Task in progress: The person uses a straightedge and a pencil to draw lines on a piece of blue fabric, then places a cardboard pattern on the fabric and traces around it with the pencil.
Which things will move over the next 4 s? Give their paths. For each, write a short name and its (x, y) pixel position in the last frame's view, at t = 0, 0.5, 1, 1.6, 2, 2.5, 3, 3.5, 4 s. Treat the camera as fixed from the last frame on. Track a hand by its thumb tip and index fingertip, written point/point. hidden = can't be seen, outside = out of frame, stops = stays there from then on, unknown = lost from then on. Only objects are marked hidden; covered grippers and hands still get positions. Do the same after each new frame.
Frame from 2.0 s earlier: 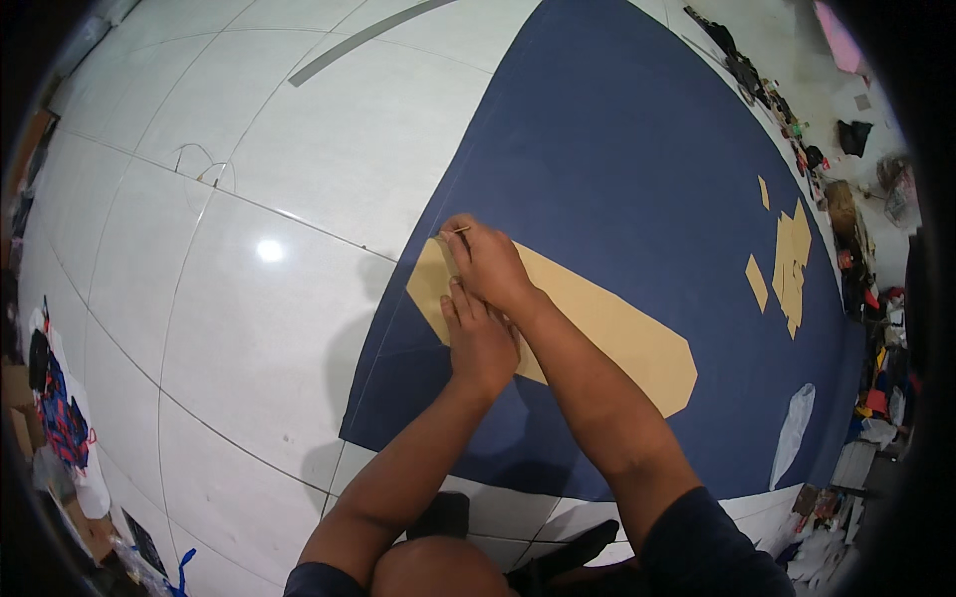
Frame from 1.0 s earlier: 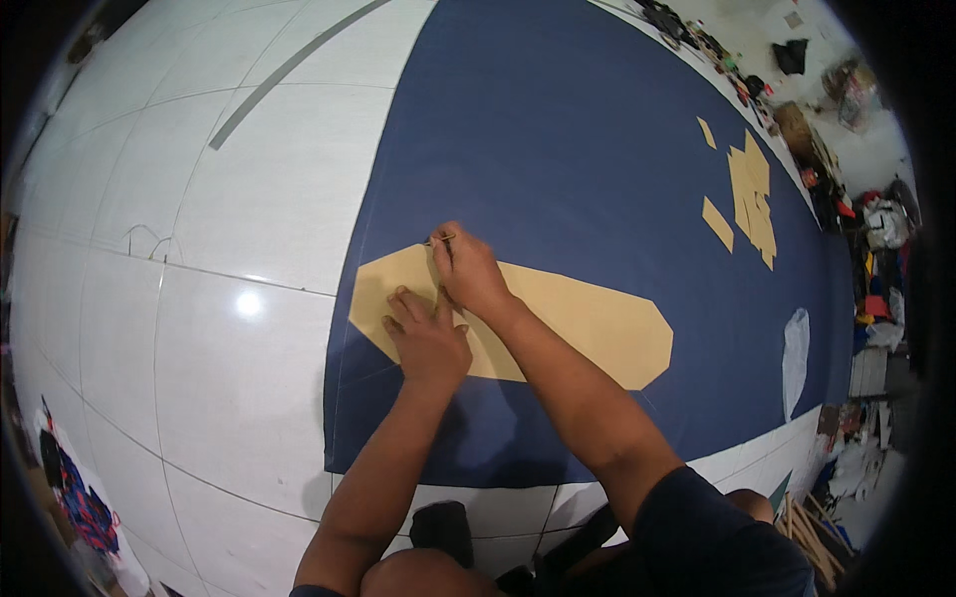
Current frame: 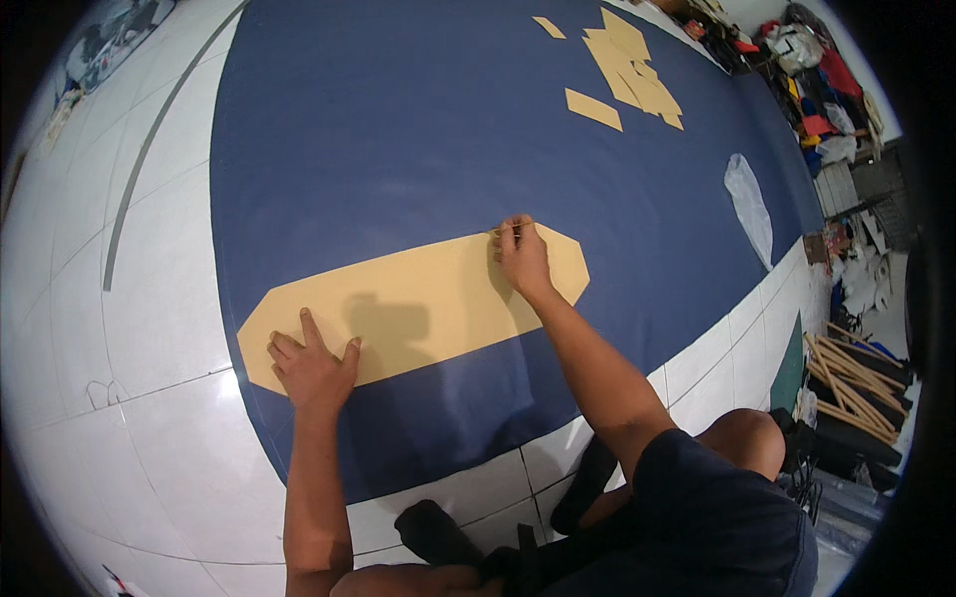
short yellow pencil: (511, 227) (482, 290) (447, 364) (499, 331) (529, 311) (561, 288) (531, 262) (495, 231) (465, 238)
left hand: (353, 346)/(301, 312) (358, 344)/(294, 308) (353, 352)/(285, 314) (351, 358)/(285, 318) (346, 356)/(282, 319) (555, 284)/(532, 257) (552, 300)/(533, 269) (538, 302)/(520, 273) (539, 305)/(518, 286)
right hand: (502, 224)/(503, 225) (584, 232)/(581, 233) (454, 361)/(436, 343) (516, 336)/(503, 315) (563, 316)/(548, 297) (562, 316)/(547, 300) (591, 234)/(579, 231) (493, 231)/(482, 232) (464, 240)/(452, 242)

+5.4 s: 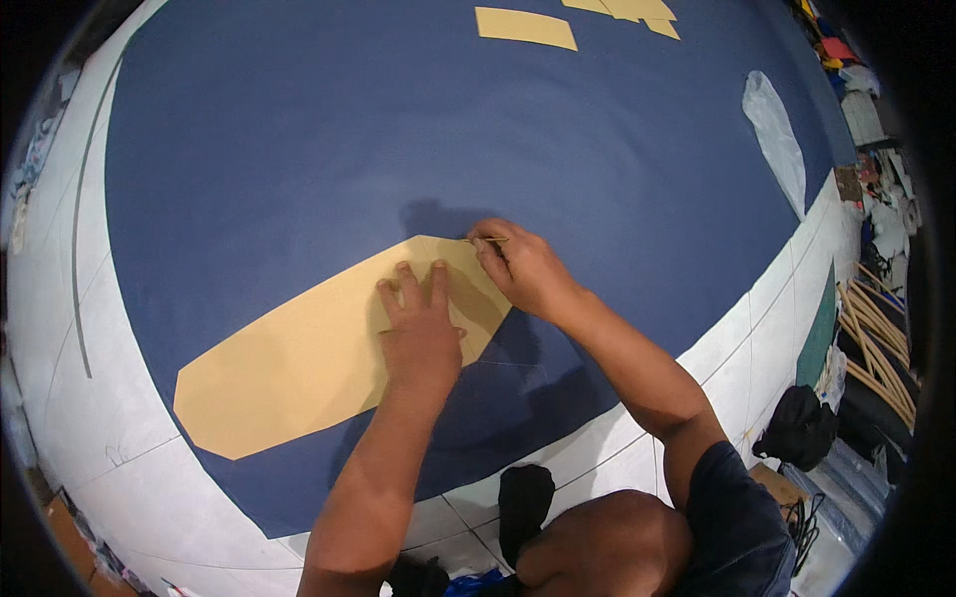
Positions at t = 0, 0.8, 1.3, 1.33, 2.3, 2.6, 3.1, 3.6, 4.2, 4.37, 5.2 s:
long octagonal cardboard pattern: (336, 343) (336, 343) (336, 343) (336, 343) (336, 343) (336, 343) (336, 343) (330, 339) (275, 239) (267, 241) (276, 251)
short yellow pencil: (488, 240) (503, 264) (506, 286) (506, 288) (510, 331) (487, 341) (527, 281) (551, 279) (482, 360) (494, 361) (382, 307)
left hand: (458, 334)/(436, 265) (462, 319)/(438, 260) (479, 301)/(436, 258) (478, 301)/(436, 259) (461, 340)/(437, 255) (456, 346)/(437, 256) (456, 348)/(438, 256) (426, 357)/(396, 304) (287, 319)/(254, 290) (290, 313)/(256, 287) (294, 329)/(274, 293)
right hand: (480, 244)/(475, 235) (504, 267)/(502, 253) (505, 274)/(498, 254) (505, 276)/(497, 256) (505, 338)/(505, 325) (487, 352)/(487, 342) (522, 288)/(524, 283) (545, 300)/(538, 287) (494, 393)/(484, 378) (505, 397)/(497, 382) (410, 349)/(388, 328)

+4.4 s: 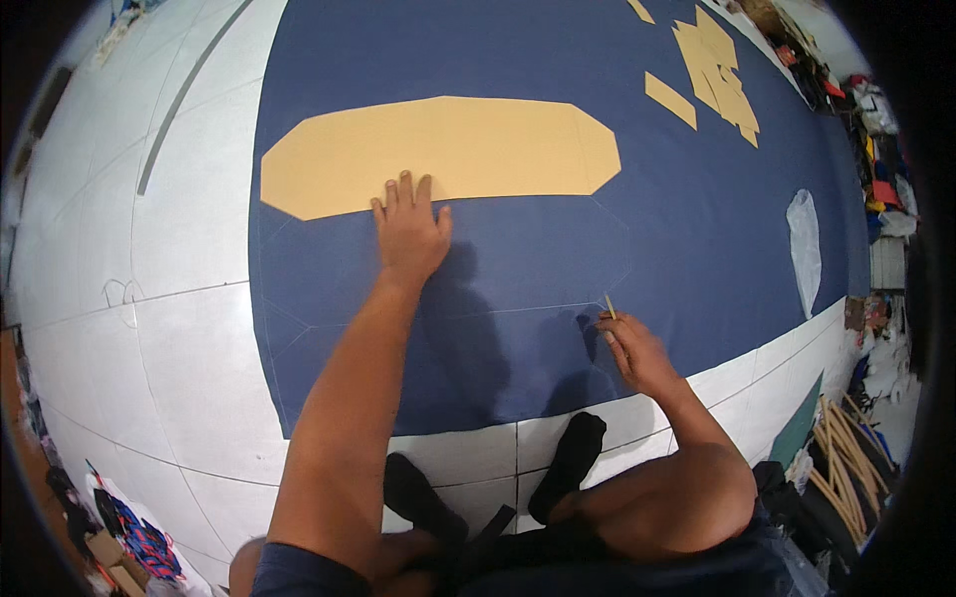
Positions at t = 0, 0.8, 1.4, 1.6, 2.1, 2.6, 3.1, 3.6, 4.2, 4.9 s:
long octagonal cardboard pattern: (441, 149) (440, 158) (445, 148) (446, 159) (433, 160) (430, 159) (425, 162) (427, 162) stops
short yellow pencil: (609, 306) (558, 228) (480, 175) (485, 186) (491, 187) stops
left hand: (447, 211)/(424, 176) (441, 226)/(432, 191) (391, 205)/(379, 185) (388, 211)/(374, 192) (297, 201)/(279, 198) (284, 191)/(269, 204) (277, 192)/(264, 205) stops
right hand: (610, 336)/(604, 324) (570, 266)/(555, 246) (484, 204)/(468, 186) (489, 213)/(474, 196) (493, 216)/(476, 194) stops

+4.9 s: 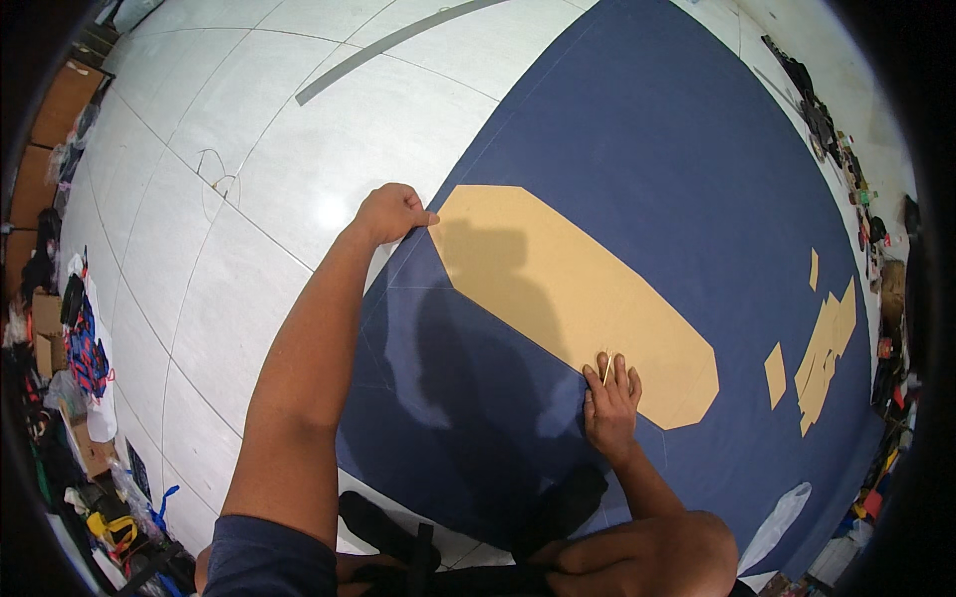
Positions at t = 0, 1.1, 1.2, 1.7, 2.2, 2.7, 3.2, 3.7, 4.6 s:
short yellow pencil: (606, 370) (593, 367) (597, 367) (677, 418) (675, 418) (676, 419) (684, 419) (683, 417) (636, 205)
left hand: (434, 222)/(414, 220) (495, 282)/(472, 222) (497, 291)/(473, 222) (491, 288)/(464, 215) (491, 288)/(460, 214) (490, 289)/(459, 212) (502, 294)/(494, 226) (544, 316)/(506, 237) (553, 321)/(531, 240)
right hand: (590, 394)/(588, 369) (580, 392)/(581, 368) (585, 395)/(588, 371) (655, 431)/(667, 412) (654, 432)/(666, 412) (654, 431)/(665, 412) (667, 430)/(672, 414) (671, 430)/(674, 413) (637, 242)/(630, 215)

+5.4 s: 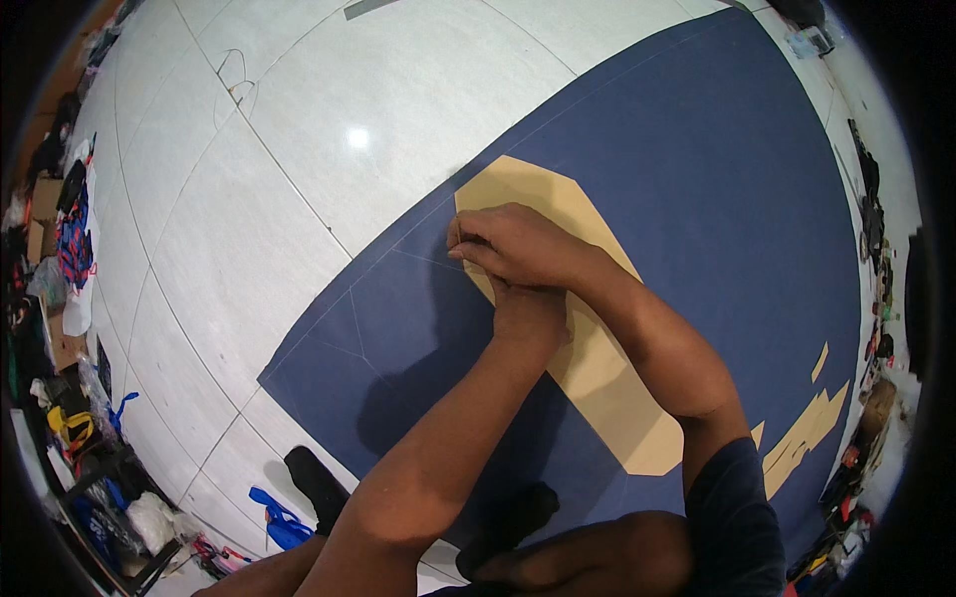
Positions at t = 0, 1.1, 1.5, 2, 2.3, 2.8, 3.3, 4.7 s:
short yellow pencil: hidden (531, 141) (520, 146) (577, 175) (588, 181) (575, 197) (656, 335) (684, 390)
left hand: (560, 321)/(551, 256) (556, 335)/(561, 247) (554, 336)/(555, 246) stops
right hand: (456, 255)/(463, 247) (521, 143)/(523, 141) (509, 153)/(512, 146) (565, 180)/(569, 173) (577, 184)/(583, 177) (575, 203)/(576, 195) (651, 331)/(655, 325) (684, 388)/(684, 384)

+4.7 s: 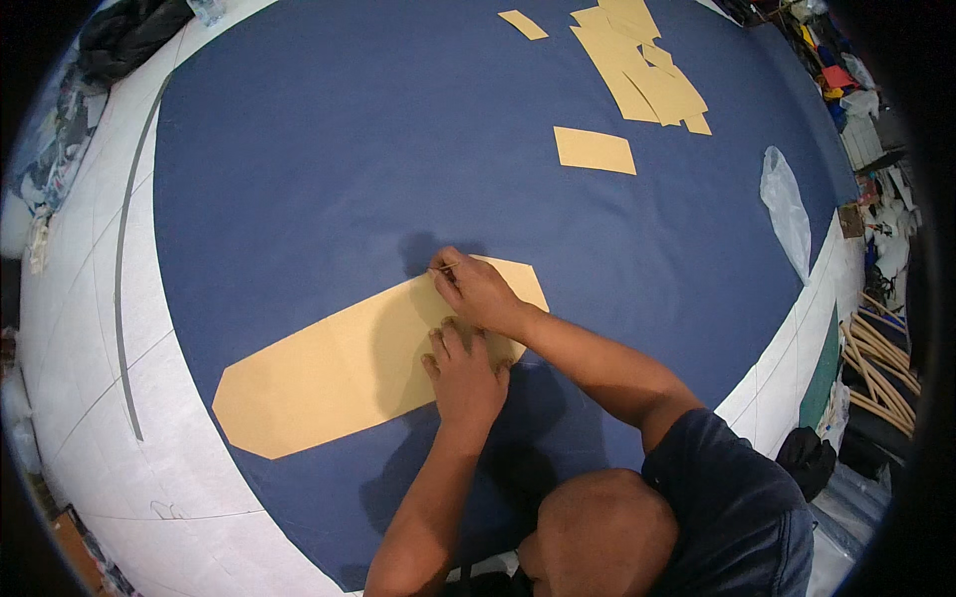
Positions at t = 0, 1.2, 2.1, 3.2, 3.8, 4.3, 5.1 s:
long octagonal cardboard pattern: (378, 355) (378, 355) (378, 355) (378, 355) (378, 355) (378, 355) (365, 338)
short yellow pencil: (442, 270) (503, 255) (551, 273) (536, 356) (538, 336) (560, 307) (481, 319)
left hand: (499, 365)/(472, 327) (487, 354)/(477, 293) (485, 353)/(484, 290) (492, 364)/(481, 288) (492, 364)/(481, 288) (492, 364)/(480, 289) (417, 441)/(401, 420)
right hand: (433, 275)/(438, 266) (495, 258)/(498, 252) (544, 271)/(546, 270) (534, 359)/(537, 353) (536, 343)/(540, 335) (556, 308)/(559, 305) (484, 350)/(469, 325)

